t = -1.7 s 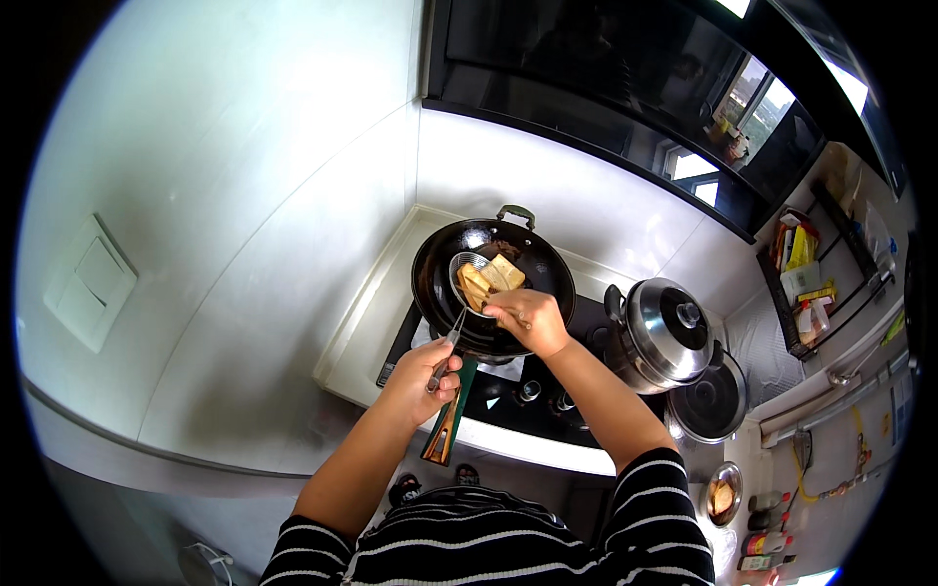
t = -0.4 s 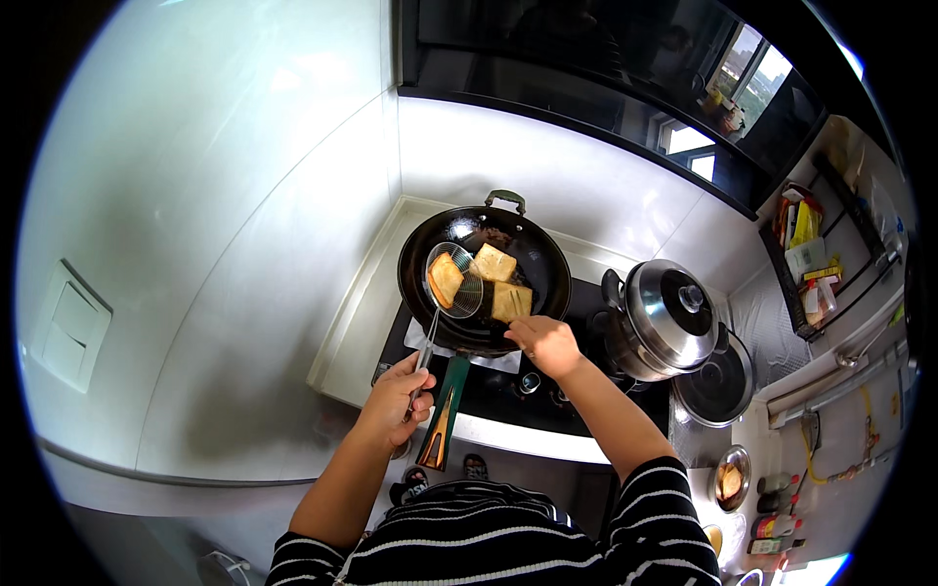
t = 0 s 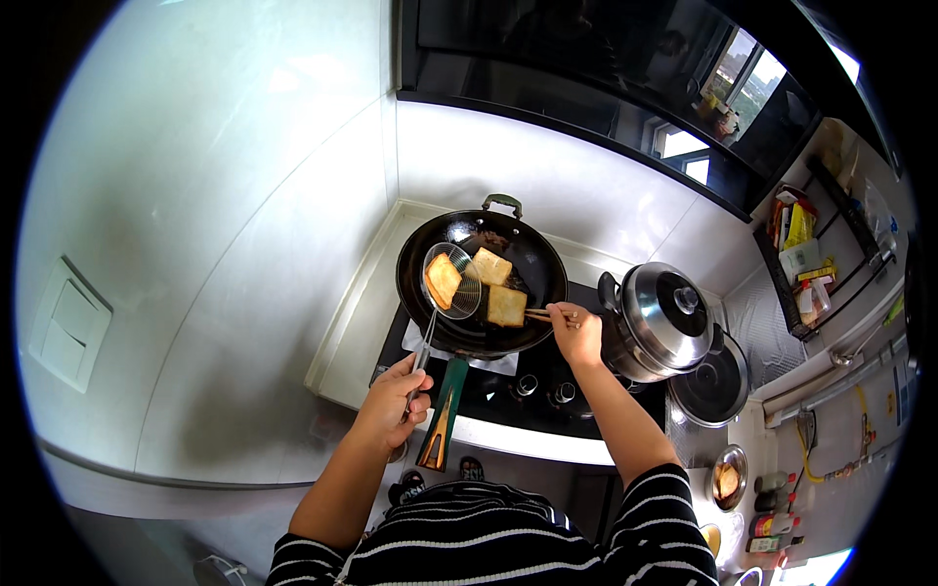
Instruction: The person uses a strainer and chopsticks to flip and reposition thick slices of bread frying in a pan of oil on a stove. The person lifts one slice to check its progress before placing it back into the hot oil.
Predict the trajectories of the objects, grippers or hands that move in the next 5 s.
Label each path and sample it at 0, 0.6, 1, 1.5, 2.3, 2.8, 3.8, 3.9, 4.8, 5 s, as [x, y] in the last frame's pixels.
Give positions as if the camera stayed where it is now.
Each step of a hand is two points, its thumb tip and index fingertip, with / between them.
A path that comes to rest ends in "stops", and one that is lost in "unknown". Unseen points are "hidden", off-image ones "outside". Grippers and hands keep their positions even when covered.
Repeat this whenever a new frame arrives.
pair of wooden chopsticks: [544, 315] [532, 294] [530, 276] [538, 293] [525, 294] [510, 358] [531, 350] stops
thick fried bread slice: [443, 280] [431, 275] [433, 274] [433, 276] [426, 273] [437, 270] [457, 270] [455, 275] [471, 276] [470, 282]
thick fried bread slice: [491, 267] [487, 276] [487, 276] [491, 289] stops
thick fried bread slice: [506, 306] [460, 304] stops
left hand: [422, 371]/[427, 356] [410, 371]/[416, 352] [411, 373]/[411, 352] [410, 375]/[413, 355] [404, 373]/[407, 354] [406, 374]/[412, 353] [406, 383]/[416, 361] [405, 385]/[413, 364] [397, 376]/[410, 362] [401, 376]/[414, 360]
right hand: [552, 306]/[554, 308] [545, 282]/[547, 280] [547, 259]/[549, 263] [561, 269]/[561, 280] [543, 277]/[546, 283] [514, 367]/[521, 362] [535, 368]/[542, 362] [535, 368]/[543, 362] [541, 365]/[548, 358] [543, 363]/[549, 359]

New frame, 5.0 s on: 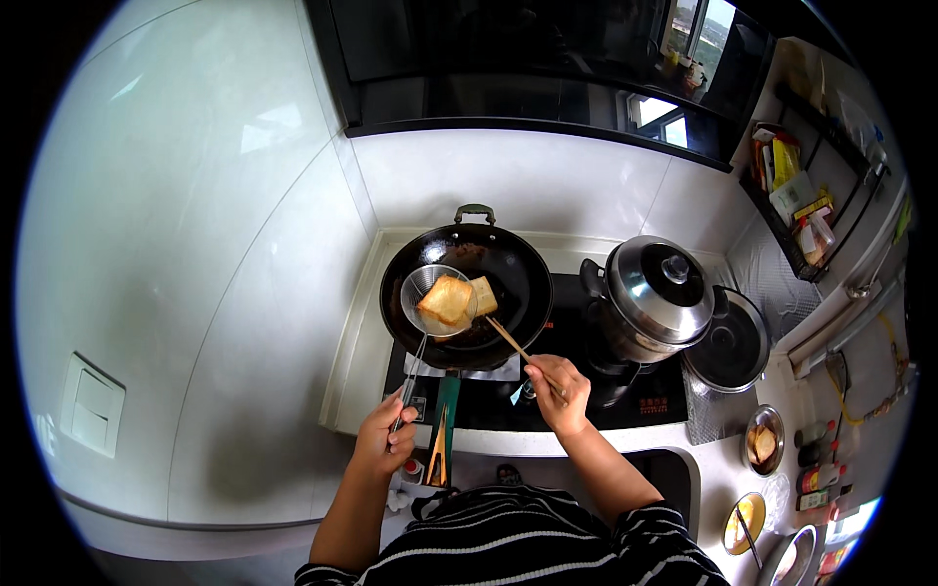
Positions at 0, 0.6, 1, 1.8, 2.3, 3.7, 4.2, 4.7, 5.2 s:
wire mesh strainer: [437, 303] [435, 297] [435, 296] [428, 292] [480, 289] [775, 421] [776, 406] [569, 297] [410, 288]
pair of wooden chopsticks: [517, 349] [493, 348] [490, 350] [511, 358] [533, 377] [790, 477] [782, 454] [667, 372] [500, 326]
thick fried bread slice: [447, 299] [444, 292] [443, 291] [438, 289] [480, 277] [767, 443] stops
left hand: [397, 402]/[408, 384] [402, 401]/[409, 381] [401, 401]/[408, 380] [395, 403]/[402, 380] [424, 415]/[434, 387] [721, 474]/[732, 448] [721, 460]/[722, 461] [523, 435]/[529, 403] [386, 403]/[396, 380]
right hand: [530, 366]/[535, 360] [494, 370]/[501, 359] [495, 369]/[500, 361] [517, 380]/[523, 371] [529, 411]/[540, 399] [786, 490]/[789, 488] [780, 475]/[784, 473] [694, 407]/[695, 394] [514, 312]/[516, 310]

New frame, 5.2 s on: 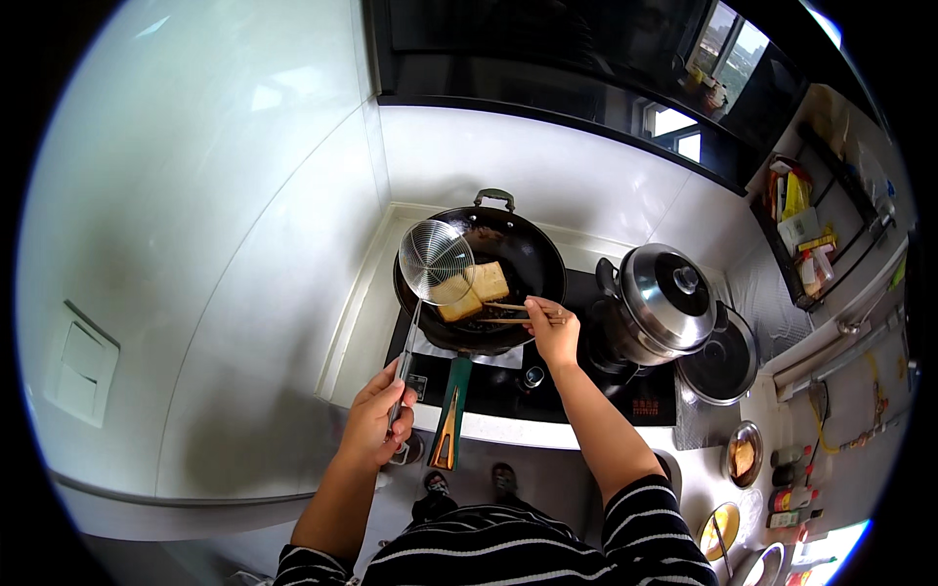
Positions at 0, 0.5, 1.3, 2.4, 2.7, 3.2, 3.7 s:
wire mesh strainer: [435, 265] [427, 267] [425, 277] [410, 276] [406, 281] [410, 274] [406, 273]
pair of wooden chopsticks: [513, 314] [502, 299] [499, 294] [451, 301] [445, 297] [463, 275] [497, 250]
thick fried bread slice: [456, 299] [450, 295] [453, 290] [441, 285] [442, 280] [456, 268] [454, 300]
left hand: [399, 380]/[409, 358] [402, 384]/[406, 361] [410, 388]/[410, 365] [398, 393]/[397, 370] [397, 397]/[394, 374] [400, 385]/[399, 363] [400, 386]/[397, 362]
right hand: [529, 301]/[530, 300] [521, 278]/[521, 289] [507, 278]/[512, 281] [455, 300]/[463, 292] [448, 294]/[455, 287] [470, 262]/[477, 261] [506, 235]/[513, 236]

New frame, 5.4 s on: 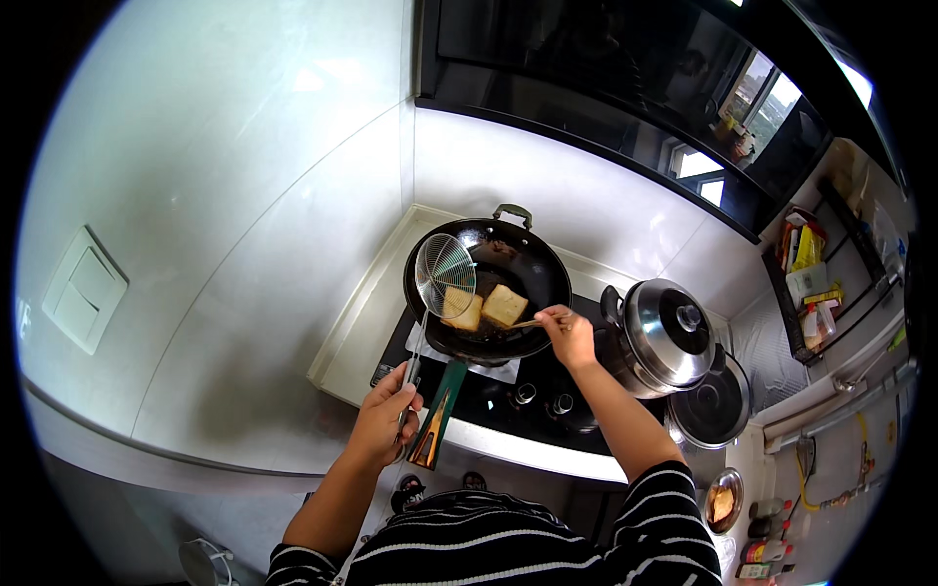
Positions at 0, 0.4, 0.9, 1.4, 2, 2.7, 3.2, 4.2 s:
wire mesh strainer: [444, 278] [441, 286] [433, 287] [443, 288] [435, 287] [440, 280] [435, 277] [421, 277]
pair of wooden chopsticks: [528, 324] [517, 318] [518, 313] [513, 311] [535, 295] [530, 283] [532, 278] [513, 275]
thick fried bread slice: [504, 306] [502, 300] [497, 292] [496, 282] [490, 280] [474, 265] [466, 270] [444, 273]
right hand: [538, 314]/[543, 315] [526, 326]/[533, 322] [523, 320]/[530, 316] [508, 335]/[517, 330] [559, 275]/[554, 285] [555, 272]/[549, 284] [555, 261]/[552, 275] [550, 264]/[540, 273]

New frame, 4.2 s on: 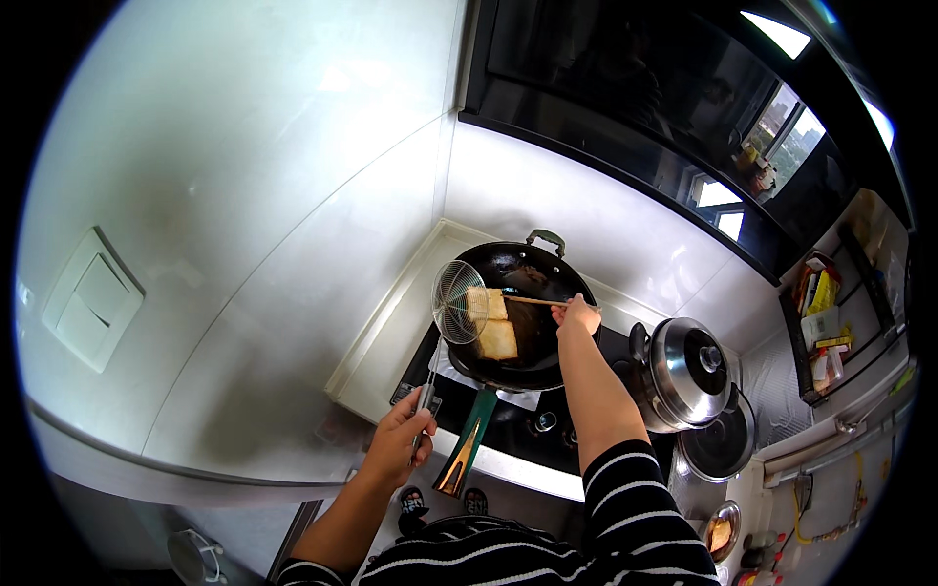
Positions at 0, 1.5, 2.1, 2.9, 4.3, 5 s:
pair of wooden chopsticks: [541, 302] [538, 314] [535, 314] [544, 313] [538, 322] [535, 325]
right hand: [579, 293]/[568, 301] [557, 294]/[555, 305] [568, 296]/[560, 308] [567, 287]/[564, 300] [563, 304]/[556, 316] [572, 312]/[559, 322]

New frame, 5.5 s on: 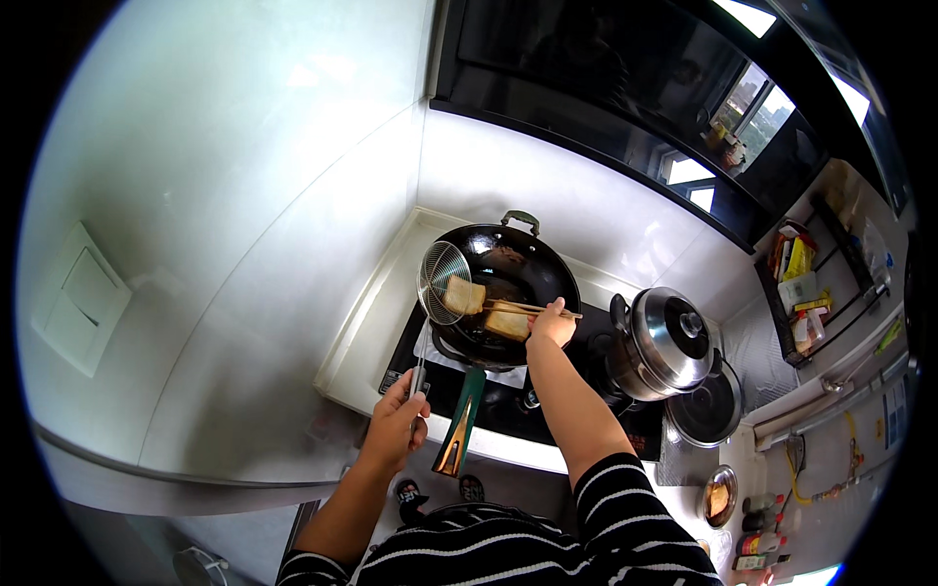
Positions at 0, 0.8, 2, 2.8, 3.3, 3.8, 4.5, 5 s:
pair of wooden chopsticks: [523, 308] [505, 302] [502, 315] [522, 292] [506, 304] [511, 297] [486, 309] [500, 297]
thick fried bread slice: [463, 296] [466, 286] [482, 291] [487, 276] [487, 279] [490, 277] stops
right hand: [560, 299]/[546, 308] [534, 290]/[525, 299] [505, 322]/[513, 316] [539, 281]/[539, 287] [509, 309]/[514, 305] [514, 294]/[519, 292] [484, 332]/[493, 326] [496, 318]/[504, 312]

